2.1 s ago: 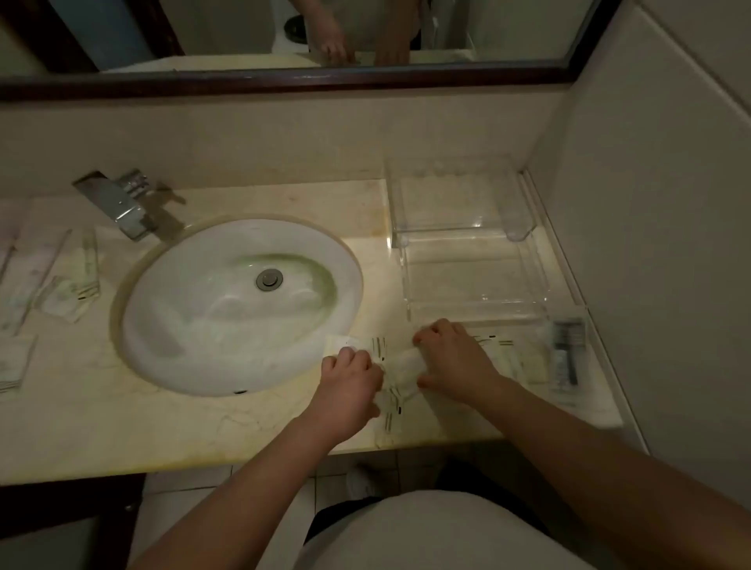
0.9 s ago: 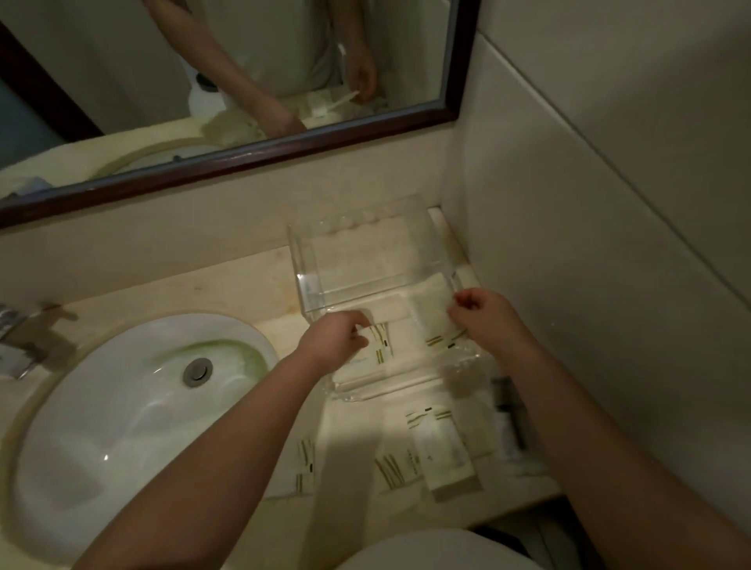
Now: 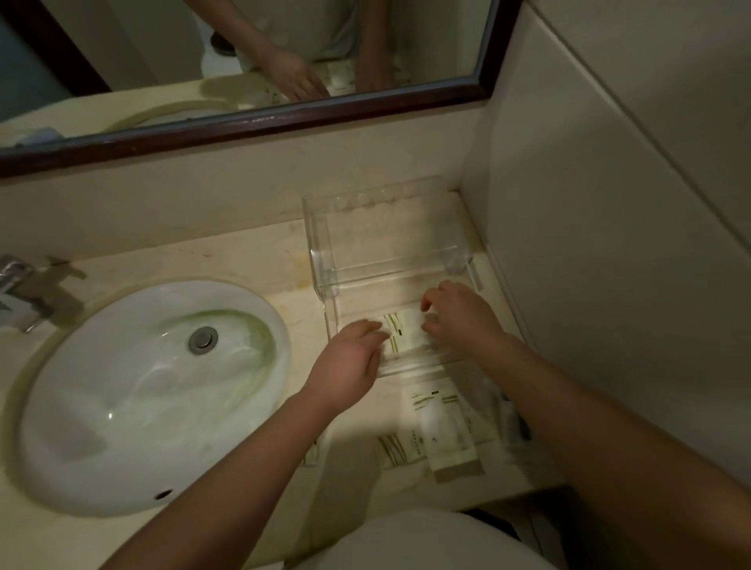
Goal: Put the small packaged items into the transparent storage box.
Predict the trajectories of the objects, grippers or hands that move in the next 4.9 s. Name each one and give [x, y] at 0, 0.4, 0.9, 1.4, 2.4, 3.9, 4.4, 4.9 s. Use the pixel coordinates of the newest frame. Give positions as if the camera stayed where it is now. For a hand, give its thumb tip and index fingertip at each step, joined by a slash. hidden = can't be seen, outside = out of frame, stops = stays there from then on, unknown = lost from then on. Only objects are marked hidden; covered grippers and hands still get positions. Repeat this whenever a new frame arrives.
small cream striped sachet: [312, 452] [302, 434] [302, 410] [339, 342] [372, 304] [366, 296] stops
small cream striped sachet: [444, 429] [435, 421] [439, 419] [431, 336] [436, 285] [418, 284] stops
left hand: [374, 351]/[386, 335] [299, 449]/[301, 398] [295, 407]/[293, 408] [322, 349]/[331, 331] [357, 302]/[350, 296] [410, 363]/[392, 334] [397, 340]/[381, 303] [431, 432]/[431, 406]
right hand: [425, 322]/[425, 308] [425, 415]/[450, 393] [430, 398]/[435, 400] [449, 330]/[441, 324] [452, 289]/[449, 291] [420, 309]/[413, 285] [422, 317]/[418, 284] [496, 353]/[500, 332]

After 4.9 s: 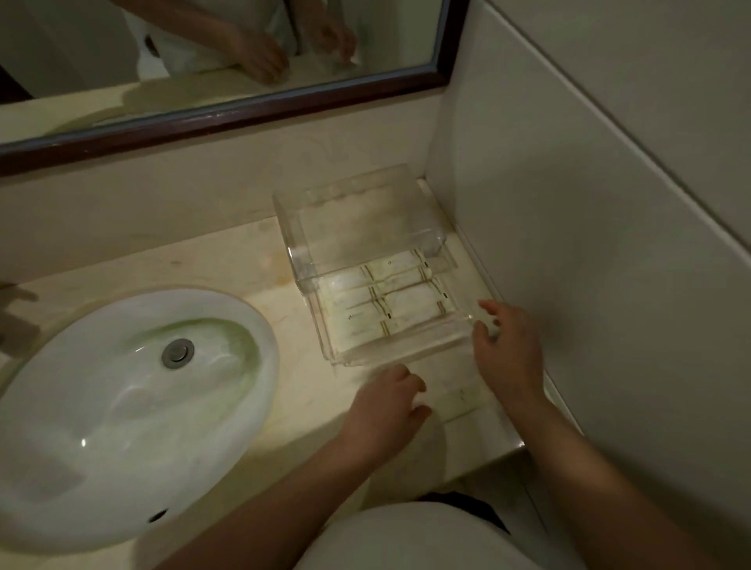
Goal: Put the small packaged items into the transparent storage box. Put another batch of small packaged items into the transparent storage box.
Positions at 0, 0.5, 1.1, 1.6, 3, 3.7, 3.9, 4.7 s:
long wide cream packet: [452, 397] [443, 405] [381, 344] [389, 321] [379, 318] stops
razor in clear wrapper: [502, 349] [500, 358] [493, 344] [482, 306] [368, 285] [371, 276] stops
small white translucent packet: hidden hidden hidden [489, 379] hidden [488, 350] [486, 357] outside
left hand: [429, 407]/[425, 383] [415, 421]/[411, 416] [396, 360]/[380, 370] [409, 322]/[408, 317] [407, 354]/[389, 326] [415, 371]/[414, 329] [424, 384]/[423, 344] outside
right hand: [480, 324]/[481, 304] [497, 381]/[526, 368] [488, 361]/[496, 367] [472, 311]/[476, 310] [388, 286]/[382, 269] [473, 373]/[499, 342] [470, 374]/[495, 353] [49, 464]/[71, 472]

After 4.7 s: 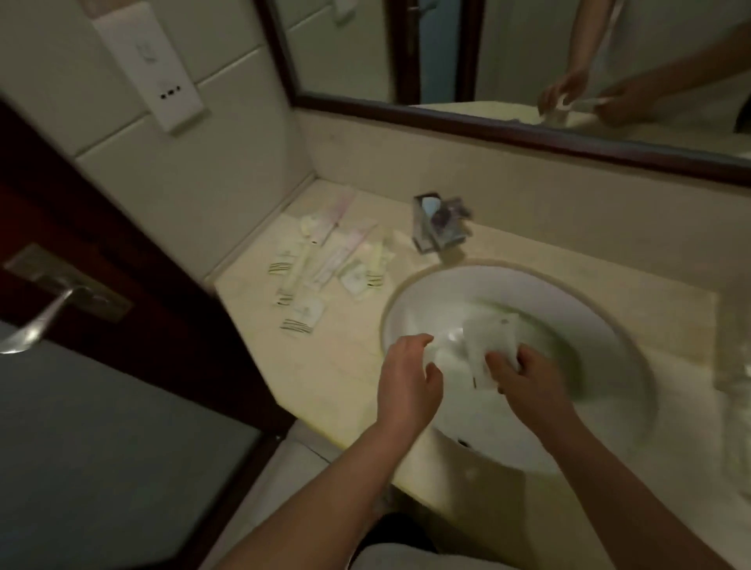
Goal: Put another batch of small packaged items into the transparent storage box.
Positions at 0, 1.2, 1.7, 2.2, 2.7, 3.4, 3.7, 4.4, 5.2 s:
small white translucent packet: [490, 347] [391, 295] [455, 328] outside outside outside outside outside outside
small cream striped sachet: [356, 279] [353, 287] [381, 289] [735, 456] outside outside outside outside outside
left hand: [428, 366]/[428, 339] [352, 284]/[348, 267] [375, 287]/[376, 281] [701, 448]/[712, 447] outside outside outside outside outside
right hand: [490, 358]/[492, 374] [399, 304]/[399, 314] [459, 351]/[454, 342] outside outside outside outside outside outside

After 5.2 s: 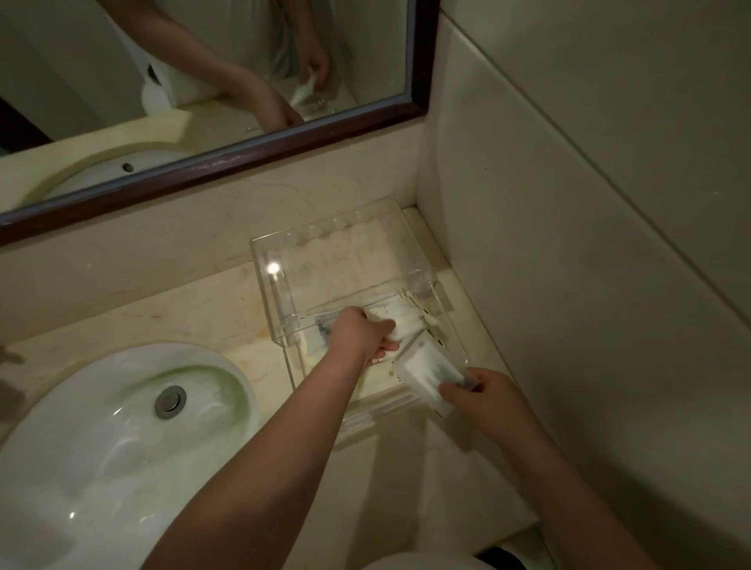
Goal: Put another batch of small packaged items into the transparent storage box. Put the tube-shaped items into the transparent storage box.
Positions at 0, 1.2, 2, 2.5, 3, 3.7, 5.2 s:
small white translucent packet: [429, 371] [328, 337] [349, 380] [334, 362] stops
left hand: [390, 327]/[380, 328] [336, 390]/[332, 343] [339, 424]/[334, 386] [329, 402]/[329, 367] [337, 425]/[333, 385] [237, 477]/[219, 433] outside
right hand: [442, 388]/[439, 381] [339, 329]/[343, 348] [361, 376]/[379, 395] [348, 357]/[359, 379] [336, 396]/[344, 363] [253, 443]/[254, 402] outside

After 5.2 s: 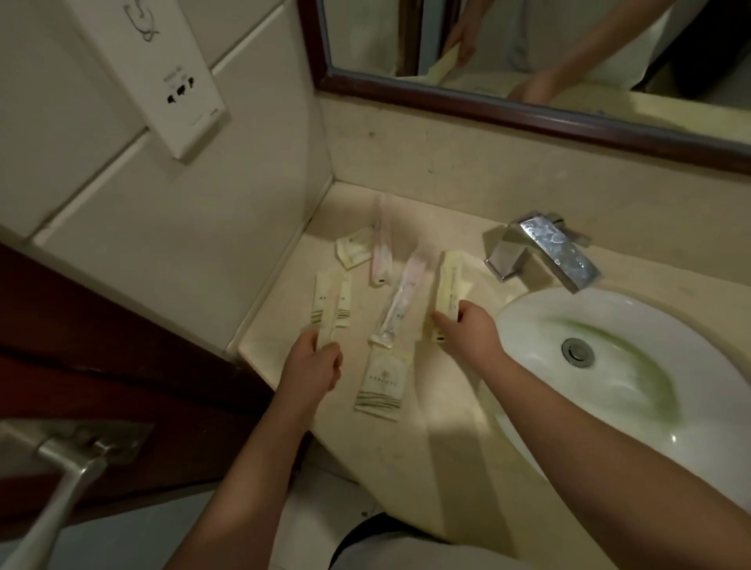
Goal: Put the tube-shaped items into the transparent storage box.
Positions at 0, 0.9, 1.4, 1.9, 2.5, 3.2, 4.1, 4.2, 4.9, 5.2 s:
long narrow cream packet: [330, 313] outside outside outside outside outside hidden hidden hidden hidden
long narrow cream packet: [447, 294] outside outside outside outside outside outside outside outside outside
left hand: [336, 346]/[340, 344] outside outside outside outside outside outside outside outside outside
right hand: [436, 313]/[442, 323] outside outside outside outside outside outside outside outside outside

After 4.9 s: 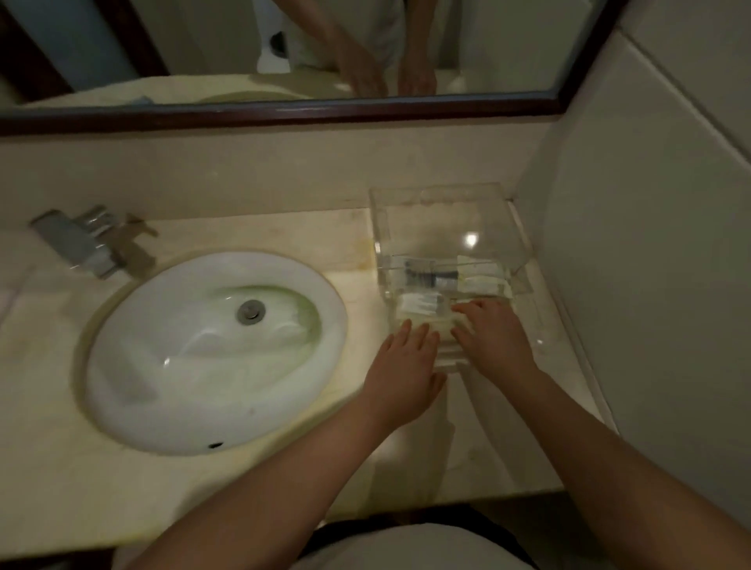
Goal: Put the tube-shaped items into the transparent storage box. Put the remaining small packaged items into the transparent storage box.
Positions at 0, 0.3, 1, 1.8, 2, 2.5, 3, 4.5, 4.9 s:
square cream sachet with logo: hidden outside outside outside outside [54, 379] [348, 364] [428, 286] [431, 300]
square cream sachet with logo: outside outside outside outside outside [158, 430] [446, 412] [510, 310] [490, 316]
left hand: [442, 370]/[433, 328] [273, 394]/[257, 364] outside outside outside [56, 388]/[63, 375] [342, 368]/[346, 356] [424, 286]/[427, 288] [418, 307]/[423, 297]
right hand: [456, 331]/[455, 310] [309, 360]/[302, 337] outside outside outside [169, 422]/[162, 413] [438, 424]/[438, 418] [538, 318]/[519, 290] [510, 313]/[512, 287]

